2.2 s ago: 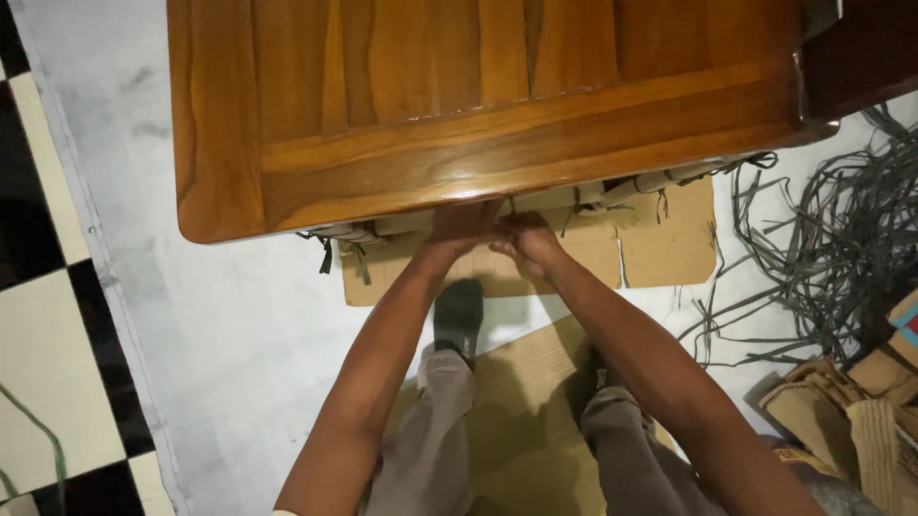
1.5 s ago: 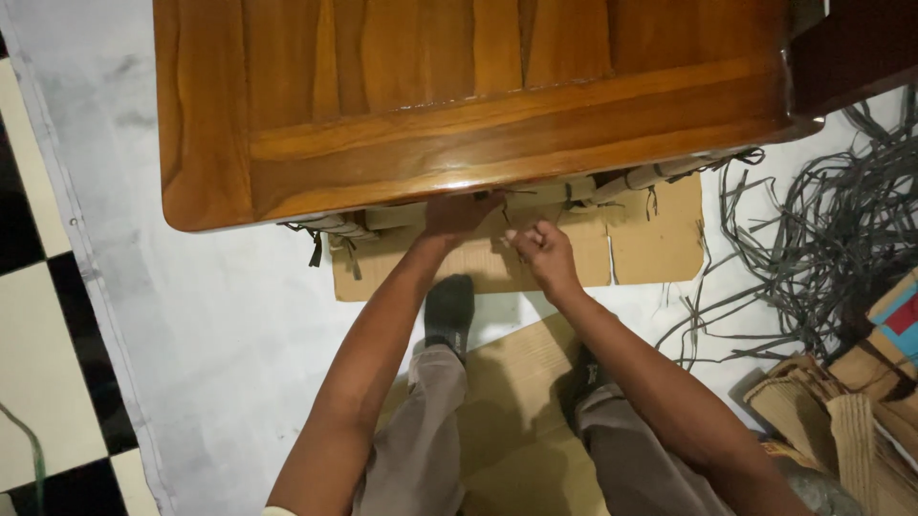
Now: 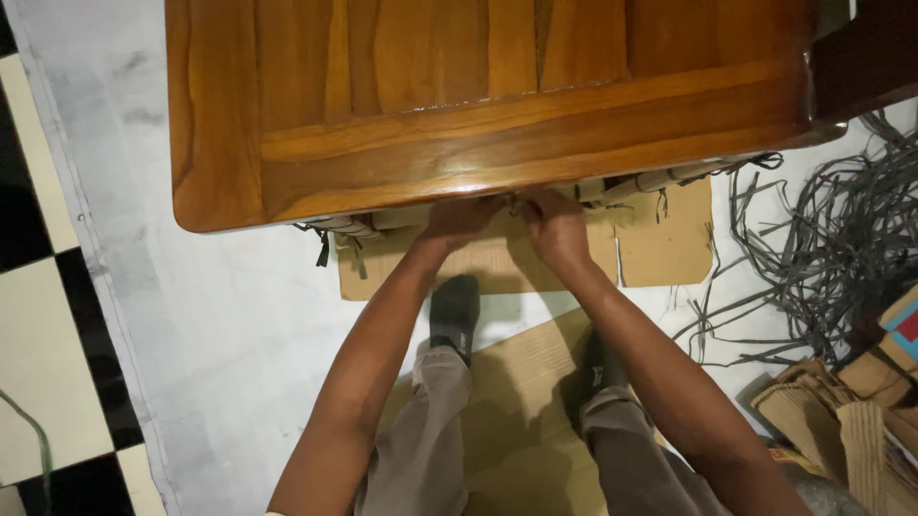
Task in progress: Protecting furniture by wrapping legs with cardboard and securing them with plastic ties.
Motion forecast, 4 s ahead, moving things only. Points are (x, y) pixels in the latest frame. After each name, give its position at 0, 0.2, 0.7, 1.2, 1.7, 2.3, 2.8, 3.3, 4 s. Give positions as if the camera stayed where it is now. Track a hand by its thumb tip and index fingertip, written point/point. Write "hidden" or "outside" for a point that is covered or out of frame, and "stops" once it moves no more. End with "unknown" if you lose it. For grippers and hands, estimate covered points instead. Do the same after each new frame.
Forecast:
right hand: (524, 204)/(523, 195) (524, 207)/(521, 196) (523, 201)/(515, 201) (529, 204)/(523, 203) (531, 219)/(524, 216) (529, 211)/(522, 204) (517, 210)/(515, 198) (522, 204)/(522, 197) (523, 203)/(520, 191)

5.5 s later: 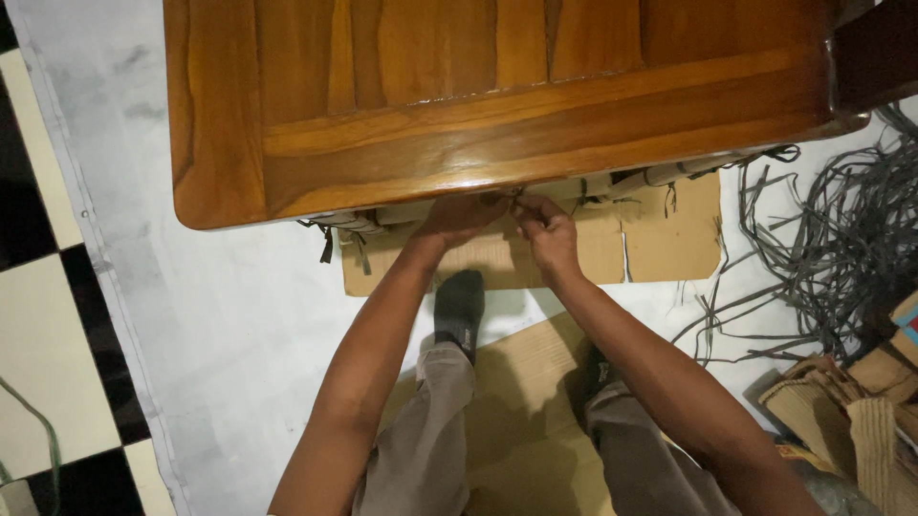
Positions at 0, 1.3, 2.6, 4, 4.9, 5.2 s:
dark plastic tie: (514, 198) (517, 206) (541, 180) stops
left hand: (511, 202)/(513, 189) (506, 197)/(501, 187) (491, 198)/(473, 165) (464, 180)/(457, 150) (493, 182)/(474, 174) (495, 195)/(480, 154)
right hand: (520, 212)/(517, 199) (523, 229)/(521, 233) (628, 192)/(667, 175) (645, 101)/(686, 85) (663, 98)/(703, 77) (623, 189)/(640, 177)

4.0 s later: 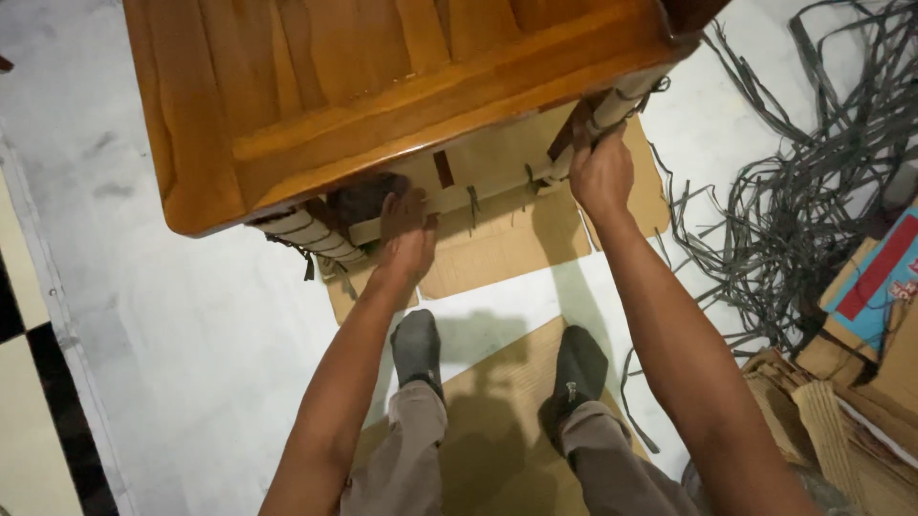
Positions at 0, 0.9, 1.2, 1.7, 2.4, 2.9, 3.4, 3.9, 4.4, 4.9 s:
dark plastic tie: (625, 393) (625, 393) (625, 393) (625, 393) (621, 282) (538, 297) (508, 271) (507, 263) (483, 255) (480, 244)
left hand: (433, 218)/(424, 193) (460, 217)/(442, 212) (463, 228)/(444, 194) (546, 347)/(555, 329) (548, 328)/(552, 311) (526, 294)/(528, 294) (470, 238)/(466, 235) (461, 214)/(456, 207) (457, 206)/(449, 197) (422, 250)/(413, 235)
right hand: (580, 133)/(612, 118) (596, 130)/(626, 109) (577, 211)/(590, 199) (665, 273)/(675, 265) (611, 299)/(612, 288) (537, 312)/(538, 306) (521, 282)/(524, 294) (510, 255)/(507, 260) (486, 244)/(480, 237) (493, 250)/(490, 257)

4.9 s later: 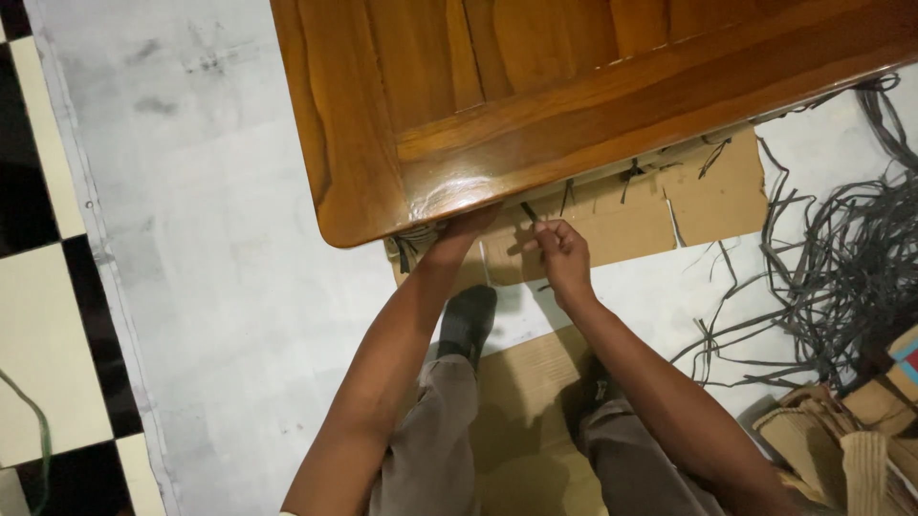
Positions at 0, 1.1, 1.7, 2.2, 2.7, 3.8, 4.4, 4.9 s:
dark plastic tie: (532, 216) hidden (521, 208) (526, 211) (531, 201) stops
left hand: (464, 212)/(456, 194) (518, 198)/(511, 171) (521, 195)/(519, 188) (523, 196)/(521, 183) (523, 194)/(519, 183) (520, 198)/(513, 182) (524, 195)/(512, 183) (524, 204)/(522, 189)
right hand: (539, 225)/(534, 232) (560, 179)/(549, 190) (524, 206)/(524, 196) (532, 211)/(528, 211) (540, 221)/(536, 214) (547, 197)/(549, 187) (542, 205)/(536, 194) (539, 196)/(531, 193)

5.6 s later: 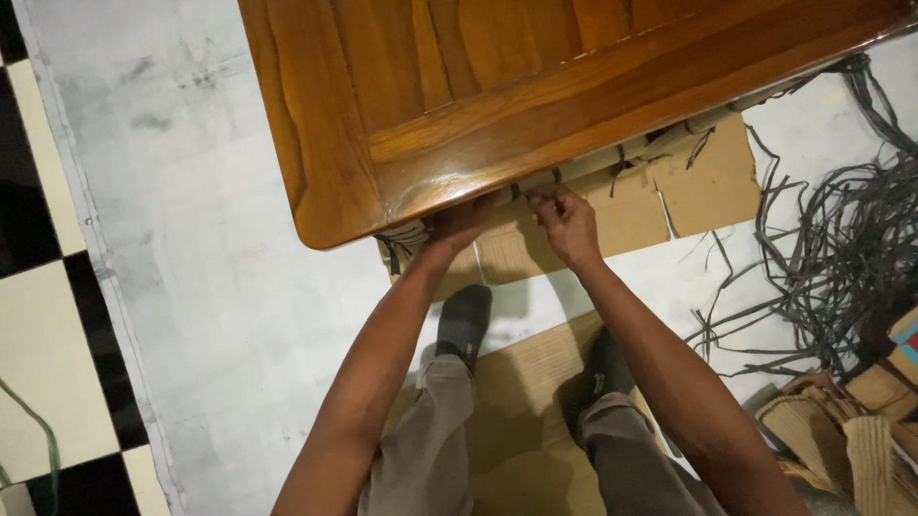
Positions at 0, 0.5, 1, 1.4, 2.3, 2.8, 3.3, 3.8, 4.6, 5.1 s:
right hand: (536, 202)/(530, 196) (537, 210)/(537, 212) (534, 203)/(533, 206) (518, 201)/(511, 195) (522, 191)/(524, 182) (520, 198)/(519, 185) (519, 206)/(515, 194) (517, 210)/(512, 201) (520, 218)/(520, 222) (522, 230)/(518, 232)

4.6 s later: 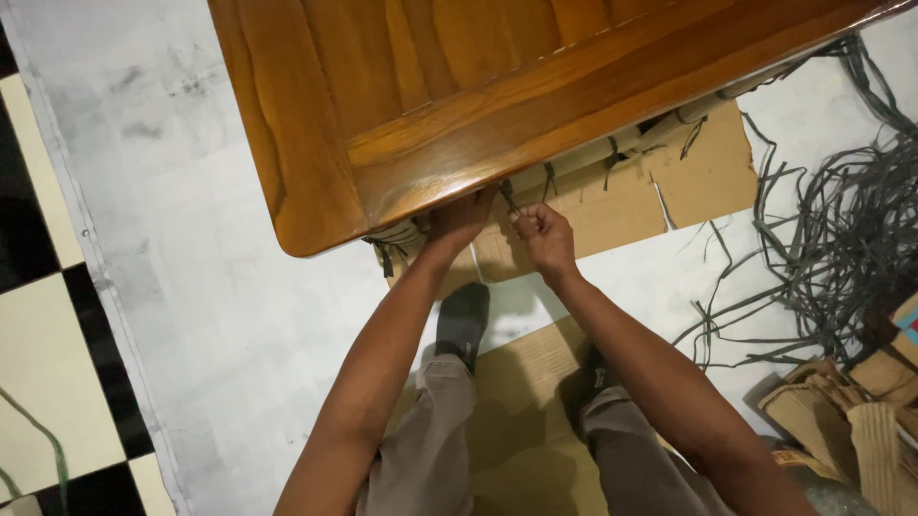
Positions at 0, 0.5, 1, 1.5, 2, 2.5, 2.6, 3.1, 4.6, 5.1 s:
dark plastic tie: hidden hidden hidden (665, 312) (673, 317) (620, 272) (612, 282) (546, 284) (499, 278) (488, 274)
left hand: (499, 181)/(485, 173) (499, 185)/(484, 171) (539, 231)/(532, 214) (561, 311)/(563, 305) (560, 299)/(562, 287) (543, 251)/(542, 251) (535, 242)/(533, 243) (464, 223)/(460, 213) (471, 230)/(469, 208) (465, 236)/(464, 227)
right hand: (515, 216)/(516, 220) (517, 227)/(514, 230) (602, 245)/(596, 245) (732, 238)/(732, 234) (702, 241)/(704, 227) (561, 269)/(564, 260) (558, 267)/(561, 260) (522, 277)/(520, 280) (481, 228)/(477, 228) (485, 263)/(477, 251)

